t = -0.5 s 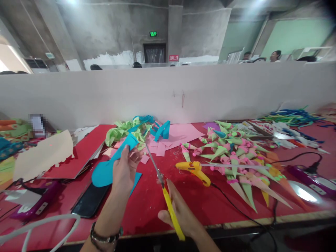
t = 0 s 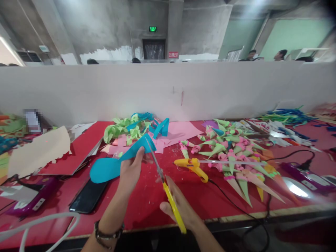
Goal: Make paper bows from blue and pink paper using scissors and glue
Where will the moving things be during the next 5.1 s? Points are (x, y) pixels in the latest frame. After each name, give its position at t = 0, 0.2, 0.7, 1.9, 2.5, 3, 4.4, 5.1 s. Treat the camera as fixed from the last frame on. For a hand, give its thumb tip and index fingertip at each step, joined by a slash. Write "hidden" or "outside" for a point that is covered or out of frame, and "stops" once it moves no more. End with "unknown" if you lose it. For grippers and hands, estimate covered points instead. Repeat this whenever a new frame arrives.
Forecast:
yellow and red scissors: (164, 183) (166, 184) (166, 185) (166, 187) (163, 187) (171, 178) (153, 161) hidden
folded blue paper cone: (140, 146) (141, 149) (140, 150) (136, 150) (127, 144) (130, 130) (121, 183) (121, 183)
curved blue paper sheet: (106, 169) (106, 169) (106, 169) (106, 169) (106, 169) (106, 169) (111, 166) (122, 162)
left hand: (142, 149)/(147, 157) (145, 149)/(148, 162) (145, 150)/(148, 159) (144, 153)/(144, 150) (133, 141)/(135, 140) (137, 132)/(136, 134) (110, 177)/(114, 165) (110, 162)/(112, 167)
right hand: (158, 204)/(159, 177) (160, 197)/(160, 186) (167, 191)/(162, 194) (164, 188)/(162, 204) (159, 188)/(160, 206) (172, 176)/(169, 200) (147, 163)/(152, 170) (139, 151)/(134, 152)

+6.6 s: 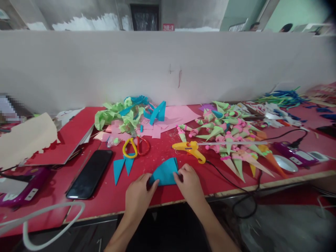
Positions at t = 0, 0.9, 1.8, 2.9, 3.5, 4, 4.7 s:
curved blue paper sheet: (165, 173) (167, 173) (168, 169) (167, 172) (169, 175) (170, 168) (174, 186)
left hand: (157, 179)/(154, 179) (155, 175)/(152, 177) (174, 211)/(176, 181) (146, 210)/(154, 187) (155, 203)/(156, 186) (163, 177)/(166, 176) (139, 160)/(140, 160)
right hand: (175, 172)/(179, 180) (178, 170)/(178, 176) (180, 170)/(179, 175) (167, 197)/(160, 185) (188, 191)/(183, 186) (175, 177)/(172, 178) (178, 169)/(178, 175)

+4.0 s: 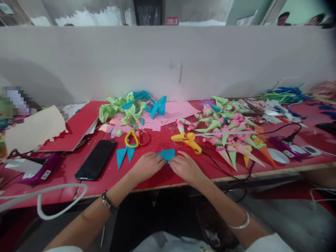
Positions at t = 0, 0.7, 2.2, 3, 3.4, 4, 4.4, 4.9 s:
curved blue paper sheet: (167, 155) (169, 166) (167, 163) (167, 168) (166, 169) (167, 170) (177, 172) (188, 170)
left hand: (161, 164)/(163, 163) (139, 146)/(140, 147) (171, 177)/(163, 157) (148, 166)/(157, 159) (157, 168)/(162, 157) (157, 168)/(161, 155) (158, 168)/(161, 155) (162, 188)/(161, 165)
right hand: (172, 164)/(169, 165) (174, 153)/(174, 159) (163, 174)/(168, 178) (176, 157)/(179, 152) (177, 163)/(180, 152) (179, 166)/(178, 156) (186, 170)/(187, 159) (194, 167)/(200, 157)

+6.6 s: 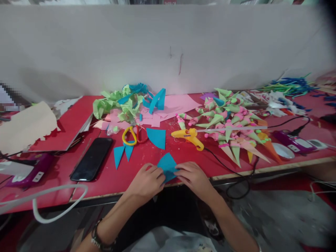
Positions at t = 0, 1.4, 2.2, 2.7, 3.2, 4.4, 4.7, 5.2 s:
left hand: (162, 180)/(163, 179) (163, 172)/(161, 173) (163, 171)/(160, 172) (159, 168)/(154, 172) (159, 167)/(155, 166) (154, 168)/(153, 155) (154, 168)/(155, 157) (154, 167)/(156, 157)
right hand: (177, 176)/(173, 175) (180, 171)/(180, 173) (177, 171)/(178, 173) (177, 170)/(179, 173) (177, 170)/(178, 173) (178, 170)/(179, 173) (184, 171)/(180, 170) (178, 179)/(169, 168)

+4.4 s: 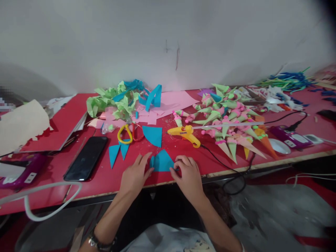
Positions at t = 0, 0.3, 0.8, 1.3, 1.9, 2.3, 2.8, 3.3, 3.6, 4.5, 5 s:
curved blue paper sheet: (163, 162) (163, 162) (161, 161) (165, 169) (161, 169) (160, 167) (159, 167) (159, 167) (160, 167) stops
left hand: (150, 167)/(150, 154) (150, 167)/(151, 155) (150, 165)/(152, 155) (161, 185)/(163, 170) (152, 179)/(153, 179) (148, 174)/(148, 175) (147, 171)/(143, 175) (145, 170)/(141, 174) (145, 175)/(154, 170) (147, 193)/(151, 173) (145, 191)/(151, 173)
right hand: (174, 168)/(175, 171) (180, 169)/(176, 168) (174, 177)/(165, 166) (169, 188)/(162, 169) (166, 178)/(161, 174) (161, 170)/(168, 175) (163, 166)/(169, 172) (164, 164)/(169, 171) (164, 163)/(169, 170) (165, 165)/(163, 160) (175, 178)/(162, 170)

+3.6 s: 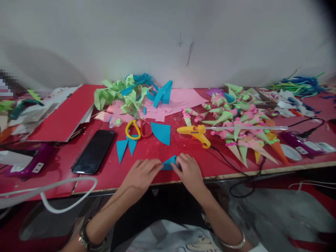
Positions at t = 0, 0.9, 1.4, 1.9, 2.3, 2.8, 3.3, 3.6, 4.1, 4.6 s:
curved blue paper sheet: (169, 165) (169, 164) (171, 163) (172, 162) (169, 159) (170, 158) (174, 162) (180, 166) (180, 157) (178, 159)
yellow hot glue gun: (196, 132) (196, 132) (196, 132) (196, 132) (196, 132) (196, 132) (196, 132) (196, 132) (195, 131) (206, 141)
left hand: (154, 172)/(163, 167) (155, 190)/(160, 171) (153, 188)/(160, 170) (156, 188)/(160, 170) (159, 181)/(162, 169) unknown
right hand: (173, 161)/(178, 168) (174, 163)/(172, 158) (184, 176)/(171, 168) (189, 172)/(182, 161) (177, 163)/(172, 149) (179, 164)/(174, 164) (184, 165)/(179, 165) (189, 163)/(181, 163) (200, 140)/(200, 134) (202, 153)/(212, 138)

